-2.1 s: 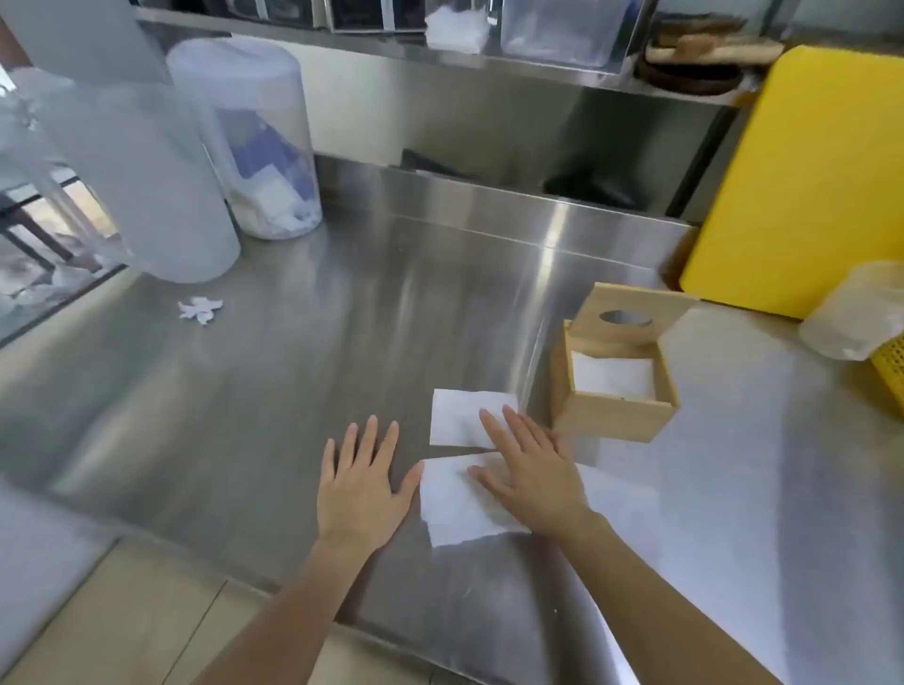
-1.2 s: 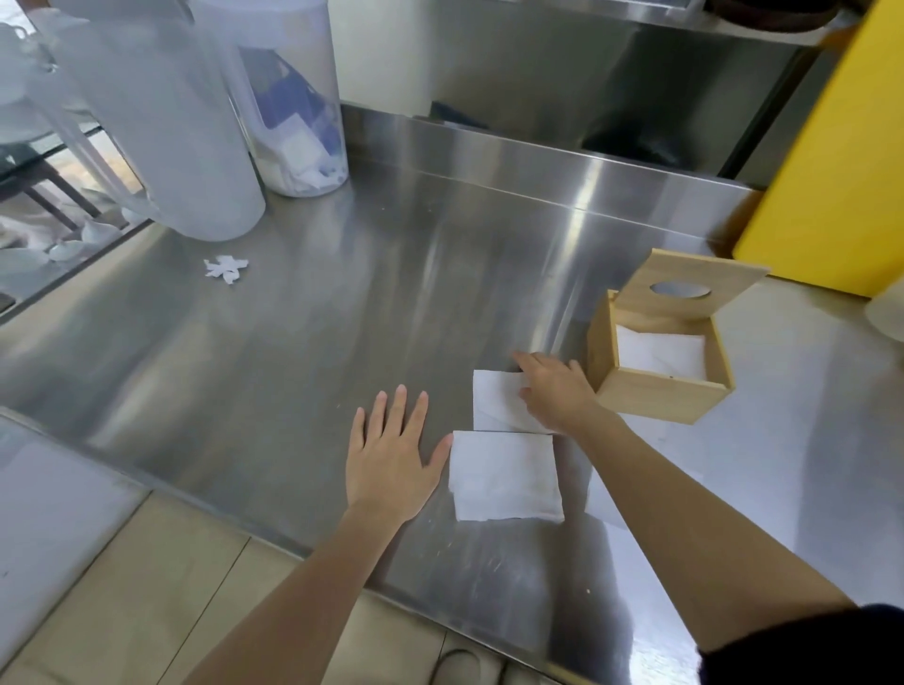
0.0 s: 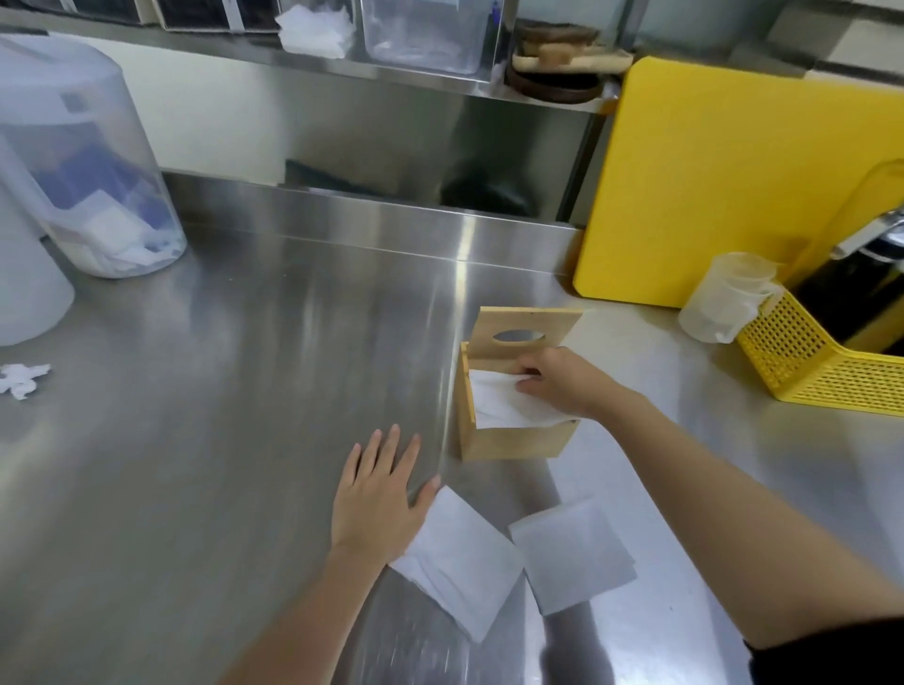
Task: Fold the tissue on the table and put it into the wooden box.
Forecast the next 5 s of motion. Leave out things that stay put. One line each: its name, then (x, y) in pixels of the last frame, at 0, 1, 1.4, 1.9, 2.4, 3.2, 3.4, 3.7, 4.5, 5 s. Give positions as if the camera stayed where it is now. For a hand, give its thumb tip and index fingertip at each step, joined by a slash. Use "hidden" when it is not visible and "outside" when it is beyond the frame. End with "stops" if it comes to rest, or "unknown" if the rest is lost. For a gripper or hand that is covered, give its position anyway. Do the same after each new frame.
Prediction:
white folded tissue: (516, 400) (495, 398) (504, 402) (504, 402) (504, 402) hidden hidden hidden hidden hidden
white folded tissue: (460, 561) (460, 561) (460, 561) (458, 559) (500, 508) (502, 399) (502, 399) (499, 402) (513, 394) (513, 394)
white folded tissue: (572, 554) (572, 554) (572, 554) (572, 554) (572, 554) (572, 554) (572, 554) (572, 554) (572, 554) (599, 515)
left hand: (435, 469)/(411, 451) (430, 470)/(408, 450) (433, 472)/(412, 437) (434, 473)/(415, 429) (432, 474)/(417, 429) (428, 481)/(410, 457) (427, 480)/(410, 456) (429, 476)/(410, 455) (435, 478)/(409, 447) (527, 515)/(492, 469)
right hand: (521, 378)/(526, 389) (494, 397)/(482, 388) (495, 392)/(494, 390) (478, 512)/(490, 517) (516, 473)/(526, 477) (508, 367)/(500, 363) (512, 368)/(491, 354) (514, 381)/(491, 367) (598, 405)/(589, 409) (604, 484)/(605, 485)

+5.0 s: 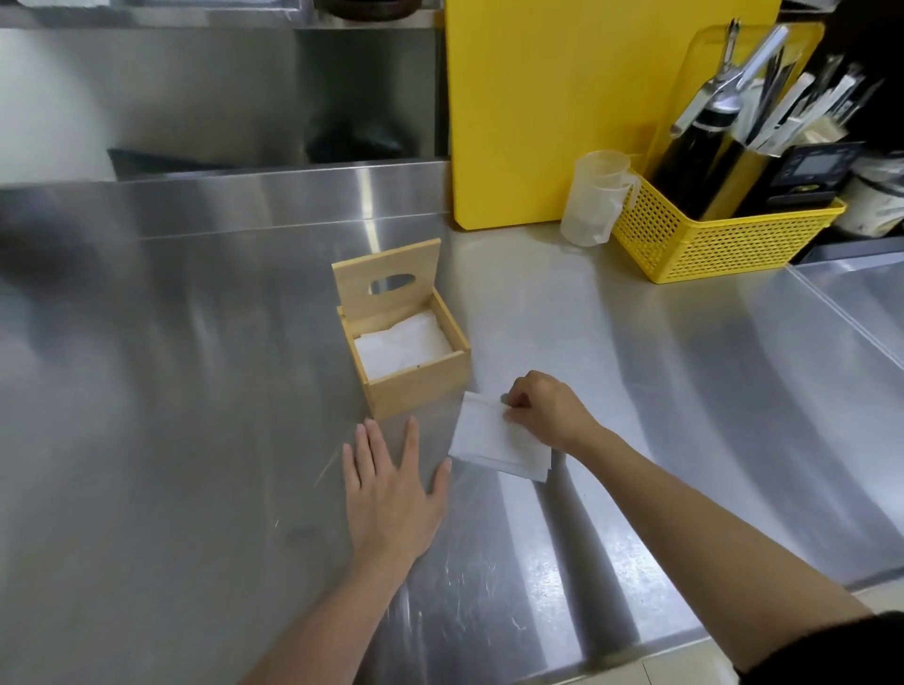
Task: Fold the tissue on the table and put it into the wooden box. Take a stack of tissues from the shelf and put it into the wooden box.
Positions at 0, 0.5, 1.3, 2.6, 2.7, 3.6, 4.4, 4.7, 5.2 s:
white folded tissue: (501, 436) (462, 378) (390, 348) stops
stack of white tissues: outside outside outside outside outside outside outside (55, 8) (37, 48)
left hand: (442, 456)/(405, 423) (446, 451)/(412, 428) (446, 471)/(412, 444) (443, 459)/(404, 421) (424, 444)/(391, 410) outside outside outside/(12, 15) outside
right hand: (512, 405)/(514, 405) (478, 348)/(482, 350) (394, 330)/(404, 335) (389, 365)/(373, 339) (376, 361)/(362, 332) outside outside (70, 2)/outside (59, 33)/(60, 20)

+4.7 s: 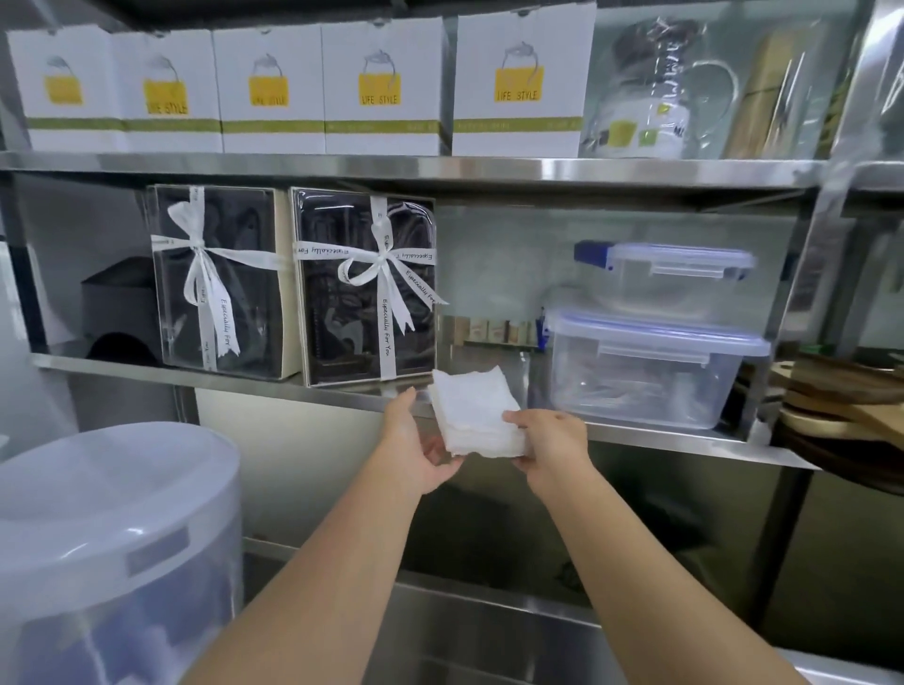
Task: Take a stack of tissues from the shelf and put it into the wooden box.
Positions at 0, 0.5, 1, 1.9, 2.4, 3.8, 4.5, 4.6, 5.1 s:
stack of white tissues: (477, 412) (498, 507) hidden hidden hidden hidden hidden hidden hidden
left hand: (428, 387)/(443, 421) (437, 414)/(476, 492) outside unknown
right hand: (501, 415)/(519, 412) (544, 505)/(555, 492) outside unknown

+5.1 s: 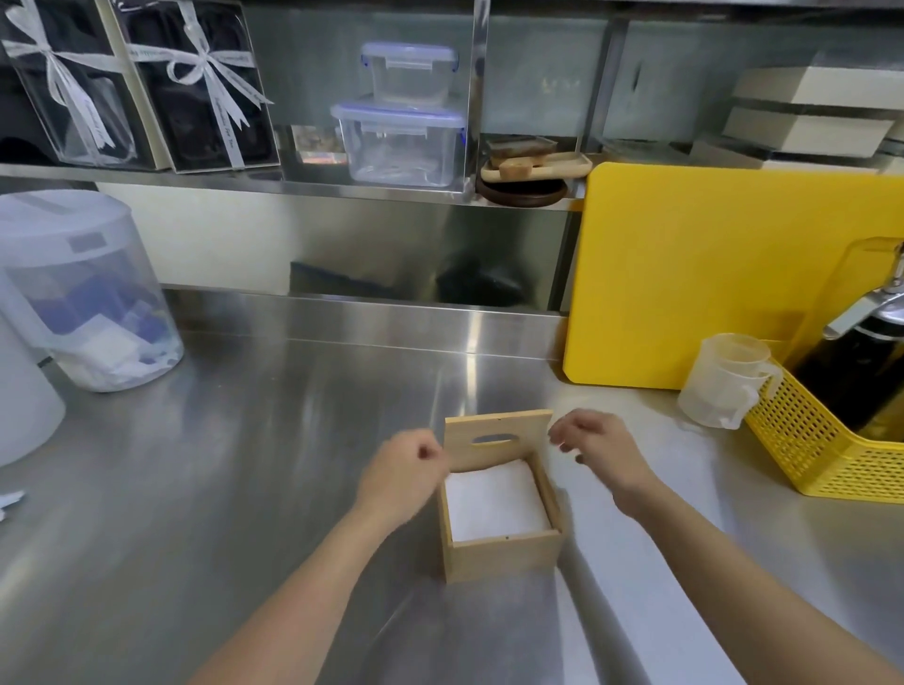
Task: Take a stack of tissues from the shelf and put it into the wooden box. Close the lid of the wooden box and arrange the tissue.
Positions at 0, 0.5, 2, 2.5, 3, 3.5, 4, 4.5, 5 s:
stack of white tissues: (494, 501) (494, 501) hidden hidden hidden (495, 492) (506, 492) (507, 483) (508, 477)
wooden box lid with oval slot: (496, 438) (500, 468) (503, 501) stops
left hand: (443, 453)/(444, 467) (482, 459)/(462, 445) (503, 509)/(490, 455) (506, 512)/(491, 451) (506, 515)/(498, 460) (508, 517)/(494, 456) (503, 492)/(499, 492) (494, 483)/(483, 485) (481, 480)/(476, 474)
right hand: (552, 424)/(546, 436) (533, 450)/(515, 448) (495, 467)/(498, 465) (510, 487)/(507, 482) (492, 472)/(500, 472) (554, 523)/(559, 507) (508, 498)/(502, 478) (522, 474)/(516, 481) (537, 469)/(534, 467)

